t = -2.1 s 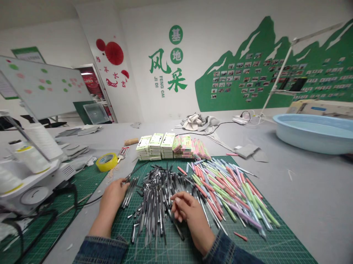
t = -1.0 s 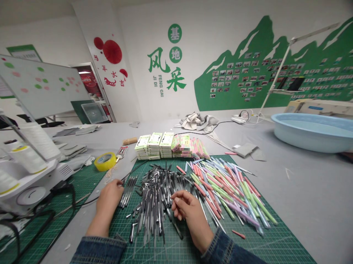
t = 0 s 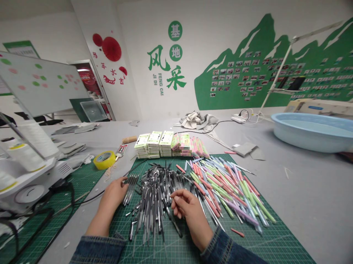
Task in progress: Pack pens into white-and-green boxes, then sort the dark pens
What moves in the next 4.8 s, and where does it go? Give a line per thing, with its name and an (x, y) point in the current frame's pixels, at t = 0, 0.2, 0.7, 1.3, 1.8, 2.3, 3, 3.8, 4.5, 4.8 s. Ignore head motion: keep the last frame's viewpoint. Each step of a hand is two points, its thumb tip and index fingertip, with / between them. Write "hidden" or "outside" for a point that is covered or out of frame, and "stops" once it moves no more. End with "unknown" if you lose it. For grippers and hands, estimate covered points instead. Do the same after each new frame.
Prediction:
thin pen refill: hidden hidden hidden hidden hidden hidden hidden (161, 203) (149, 184) (148, 182)
left hand: (127, 183)/(127, 179) (128, 183)/(128, 178) (137, 203)/(137, 202) (134, 199)/(134, 201) (125, 213)/(127, 212) (144, 200)/(145, 201) (158, 203)/(158, 206) (163, 192)/(159, 198) (141, 175)/(142, 178) (141, 173)/(143, 178)
right hand: (175, 196)/(172, 197) (175, 195)/(172, 197) (175, 195)/(172, 197) (170, 208)/(166, 208) (172, 215)/(168, 211) (175, 214)/(169, 211) (163, 232)/(165, 212) (174, 216)/(169, 208) (166, 204)/(165, 215) (166, 204)/(164, 215)

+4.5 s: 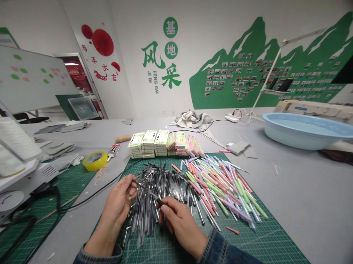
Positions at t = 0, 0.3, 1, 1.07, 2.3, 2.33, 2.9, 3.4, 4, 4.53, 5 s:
clear pen with black grip: (163, 206) (163, 206) (165, 201) (165, 201) (164, 199) (165, 199) (167, 200) (166, 199) (165, 200) (165, 200) (159, 195)
left hand: (135, 176)/(136, 180) (135, 175)/(137, 180) (131, 203)/(132, 205) (130, 205)/(132, 206) (158, 188)/(158, 185) (159, 189)/(159, 186) (161, 190)/(160, 185) (161, 191)/(160, 185) (162, 192)/(162, 185) (161, 192)/(161, 185) (153, 184)/(151, 179)
right hand: (162, 206)/(160, 218) (162, 207)/(159, 218) (165, 200)/(158, 204) (165, 200)/(158, 204) (165, 201)/(161, 208) (165, 201)/(161, 208) (164, 204)/(169, 206) (165, 201)/(166, 208) (168, 200)/(167, 206) (167, 200)/(167, 207) (163, 202)/(159, 208)

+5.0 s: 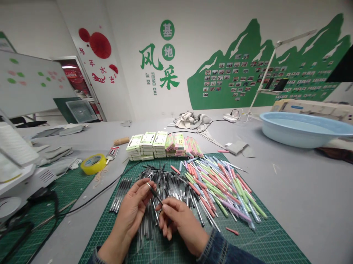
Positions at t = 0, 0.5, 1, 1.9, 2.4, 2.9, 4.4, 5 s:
clear pen with black grip: (158, 197) (139, 182) (114, 189) hidden hidden hidden hidden hidden
thin pen refill: hidden hidden hidden hidden hidden (135, 183) (142, 187) (153, 196)
left hand: (151, 187)/(149, 181) (141, 183)/(144, 179) (115, 189)/(117, 185) (126, 198)/(125, 200) (137, 205)/(133, 209) (139, 183)/(137, 186) (134, 179)/(132, 178) (153, 195)/(156, 195)
right hand: (162, 205)/(158, 211) (164, 202)/(161, 205) (169, 198)/(167, 203) (170, 196)/(168, 202) (170, 195)/(168, 201) (169, 200)/(167, 201) (169, 216)/(159, 210) (160, 216)/(160, 216)

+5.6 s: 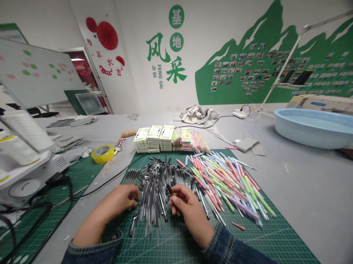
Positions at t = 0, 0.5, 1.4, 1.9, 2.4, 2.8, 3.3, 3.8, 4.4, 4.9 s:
clear pen with black grip: (171, 193) (172, 190) (170, 194) (170, 194) (170, 196) (169, 196) (170, 197) (167, 192) (129, 169) (124, 178)
left hand: (133, 203)/(138, 201) (137, 199)/(138, 202) (155, 181)/(155, 178) (162, 189)/(163, 187) (164, 190)/(165, 186) (166, 186)/(166, 184) (165, 186)/(167, 184) (159, 181)/(161, 179) (131, 172)/(131, 170) (127, 177)/(126, 174)
right hand: (171, 196)/(171, 193) (172, 195)/(171, 192) (172, 199)/(169, 196) (172, 202)/(169, 195) (168, 200)/(171, 197) (170, 196)/(170, 202) (171, 195)/(169, 202) (168, 199)/(165, 204) (171, 194)/(169, 198) (173, 195)/(171, 196)

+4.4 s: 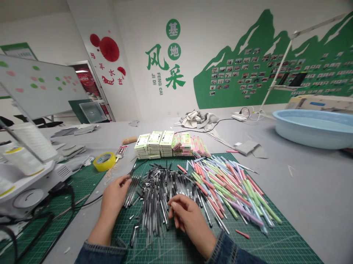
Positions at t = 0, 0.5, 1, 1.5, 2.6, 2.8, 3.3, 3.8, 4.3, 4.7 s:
clear pen with black grip: (130, 176) (125, 186) hidden hidden hidden hidden hidden hidden hidden hidden
clear pen with black grip: hidden hidden hidden hidden (182, 197) (177, 196) (176, 197) (175, 198) (173, 203) (167, 205)
thin pen refill: hidden hidden hidden hidden (153, 184) (146, 181) (146, 180) (146, 182) (155, 186) (158, 193)
left hand: (132, 180)/(132, 177) (128, 184)/(127, 182) (134, 199)/(133, 201) (148, 201)/(142, 208) (150, 179)/(151, 181) (136, 177)/(137, 176) (129, 177)/(131, 176) (128, 176)/(129, 175) (145, 179)/(146, 178) (156, 192)/(161, 187)
right hand: (171, 201)/(170, 205) (174, 202)/(172, 204) (174, 201)/(172, 202) (181, 198)/(178, 196) (185, 195)/(179, 185) (180, 200)/(173, 194) (180, 201)/(172, 199) (180, 202)/(172, 199) (176, 207)/(169, 203) (169, 207)/(166, 202)

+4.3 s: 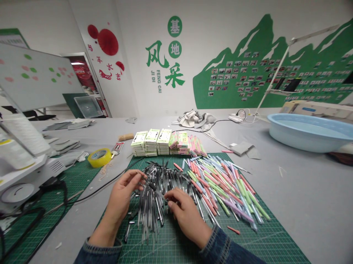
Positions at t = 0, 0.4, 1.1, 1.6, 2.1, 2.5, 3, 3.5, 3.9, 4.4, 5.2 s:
clear pen with black grip: (168, 199) (163, 202) (170, 194) (170, 194) (168, 196) (167, 200) (164, 204) (164, 207) (161, 194) (130, 178) hidden
left hand: (142, 176)/(142, 175) (152, 189)/(157, 184) (130, 209)/(135, 210) (152, 191)/(153, 188) (154, 190)/(156, 187) (157, 195)/(159, 193) (156, 196)/(159, 196) (156, 200)/(159, 200) (150, 185)/(151, 181) (135, 175)/(135, 176) (135, 188)/(134, 190)
right hand: (171, 203)/(164, 200) (165, 203)/(161, 199) (170, 195)/(168, 192) (171, 198)/(167, 194) (171, 200)/(164, 196) (168, 206)/(168, 203) (165, 202)/(164, 208) (164, 205)/(163, 216) (164, 202)/(161, 211) (168, 196)/(167, 201) (174, 195)/(173, 196)

